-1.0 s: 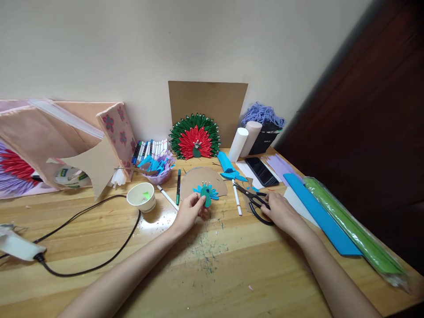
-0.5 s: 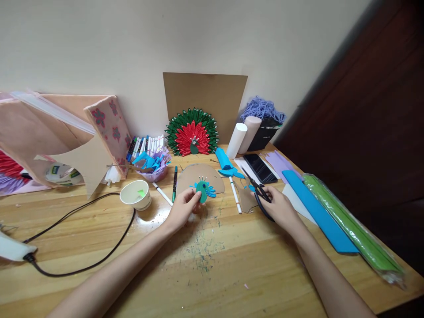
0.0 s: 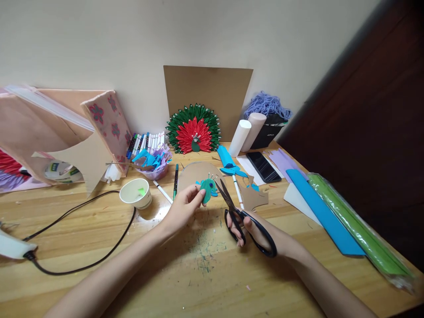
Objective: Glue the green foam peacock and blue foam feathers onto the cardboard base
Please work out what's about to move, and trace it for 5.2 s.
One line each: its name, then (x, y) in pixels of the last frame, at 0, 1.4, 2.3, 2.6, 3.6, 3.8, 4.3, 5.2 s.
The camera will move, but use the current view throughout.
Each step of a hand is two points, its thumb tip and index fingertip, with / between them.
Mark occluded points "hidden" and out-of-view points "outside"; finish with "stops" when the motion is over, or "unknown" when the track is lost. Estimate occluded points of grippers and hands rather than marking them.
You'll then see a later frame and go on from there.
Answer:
green foam peacock body: (207, 190) (213, 196) (205, 189) (209, 194) (214, 204) (214, 204) (215, 205) (213, 197)
black scissors: (240, 221) (235, 223) (261, 200) (266, 197) (269, 200) stops
left hand: (207, 191)/(205, 202) (214, 197)/(211, 208) (209, 191)/(206, 200) (213, 195)/(211, 204) (220, 206)/(218, 216) (218, 207)/(217, 217) (219, 207)/(218, 219) (213, 200)/(213, 208)
right hand: (247, 219)/(230, 227) (236, 226)/(226, 229) (248, 203)/(256, 206) (264, 198)/(270, 196) (222, 203)/(219, 198) (221, 203)/(219, 199) (222, 204)/(218, 197) (219, 196)/(216, 191)

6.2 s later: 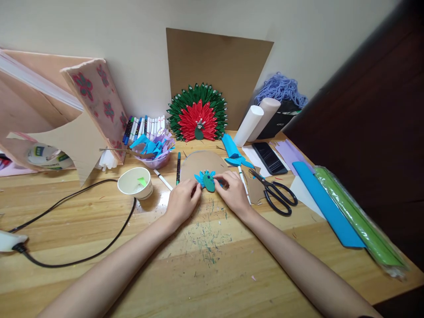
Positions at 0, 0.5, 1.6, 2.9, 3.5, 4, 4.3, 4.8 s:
left hand: (200, 186)/(200, 192) (200, 186)/(199, 193) (200, 186)/(200, 192) (199, 186)/(200, 194) (192, 178)/(196, 186) stops
right hand: (216, 182)/(214, 179) (214, 190)/(211, 176) (210, 192)/(209, 187) (211, 196)/(207, 196) (211, 196)/(207, 195) (211, 196)/(206, 194) (211, 196)/(207, 194) (210, 194)/(211, 177)

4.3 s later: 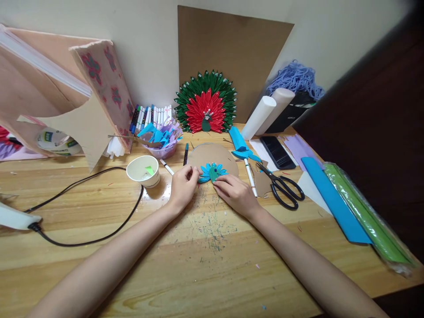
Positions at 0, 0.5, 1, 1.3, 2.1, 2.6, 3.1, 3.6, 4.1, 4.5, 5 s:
right hand: (217, 187)/(213, 185) (216, 184)/(218, 168) (217, 184)/(219, 169) (216, 183)/(216, 171) (216, 184)/(213, 176) stops

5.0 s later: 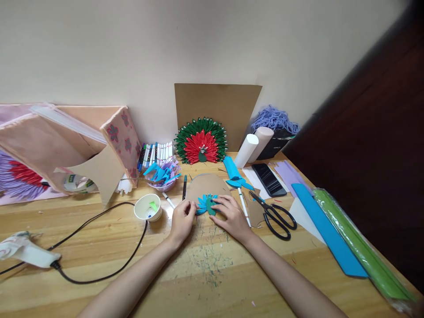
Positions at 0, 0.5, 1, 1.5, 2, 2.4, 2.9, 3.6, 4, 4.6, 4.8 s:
green foam peacock body: (211, 206) (211, 207) (211, 204) (212, 201) (246, 202) (246, 207) (240, 205) (238, 204) (237, 204) (238, 199) (230, 191)
left hand: (195, 202)/(198, 211) (195, 202)/(198, 211) (195, 202)/(198, 211) (194, 202)/(198, 211) (195, 229)/(195, 236) (183, 236)/(182, 245) (176, 233)/(181, 234) (173, 228)/(175, 218) (178, 226)/(179, 219) (178, 227)/(180, 222) (177, 228)/(181, 222)
right hand: (213, 215)/(211, 209) (213, 216)/(211, 209) (214, 214)/(210, 208) (219, 211)/(213, 208) (254, 212)/(248, 210) (252, 213)/(252, 206) (239, 207)/(244, 205) (229, 186)/(226, 186) (236, 208)/(246, 198) (240, 204)/(244, 203) (228, 195)/(231, 192)

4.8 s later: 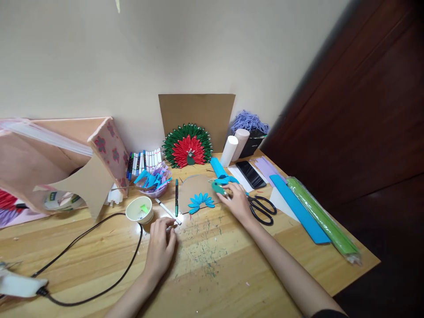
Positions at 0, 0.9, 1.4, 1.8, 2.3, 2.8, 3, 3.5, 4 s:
green foam peacock body: (219, 188) (195, 184) stops
blue feather piece: (226, 180) (222, 175) (191, 194) (187, 200) (188, 197) (188, 195) (186, 189) (192, 192) (189, 192)
left hand: (173, 229)/(176, 224) (188, 211)/(193, 204) (174, 191)/(184, 192) (178, 196)/(189, 215) (180, 196)/(192, 209) (180, 196)/(185, 208) (178, 195)/(184, 194) (176, 200)/(184, 188) (180, 194)/(183, 188)
right hand: (217, 192)/(220, 189) (225, 180)/(224, 173) (198, 191)/(194, 190) (194, 195)/(186, 196) (195, 193)/(188, 195) (197, 192)/(187, 195) (193, 193)/(186, 179) (188, 195)/(185, 182) (192, 193)/(189, 190)

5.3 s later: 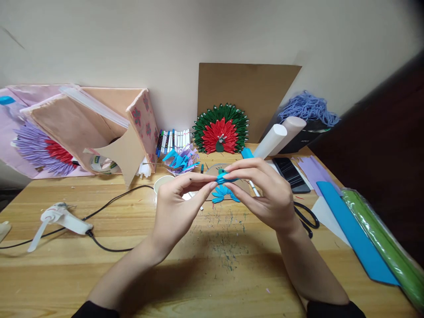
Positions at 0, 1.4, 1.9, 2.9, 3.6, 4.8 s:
blue feather piece: (223, 178) (224, 178) (182, 215) (25, 263) (51, 253) (46, 255)
white hot glue gun: (70, 221) (70, 221) (70, 221) (67, 226) (83, 244) (86, 244)
left hand: (216, 185)/(217, 180) (217, 191)/(220, 181) (182, 213)/(183, 198) (19, 265)/(24, 267) (45, 254)/(48, 256) (39, 258)/(41, 260)
right hand: (230, 186)/(225, 178) (232, 176)/(234, 166) (186, 211)/(180, 196) (70, 236)/(75, 232) (91, 253)/(100, 251) (93, 252)/(99, 249)

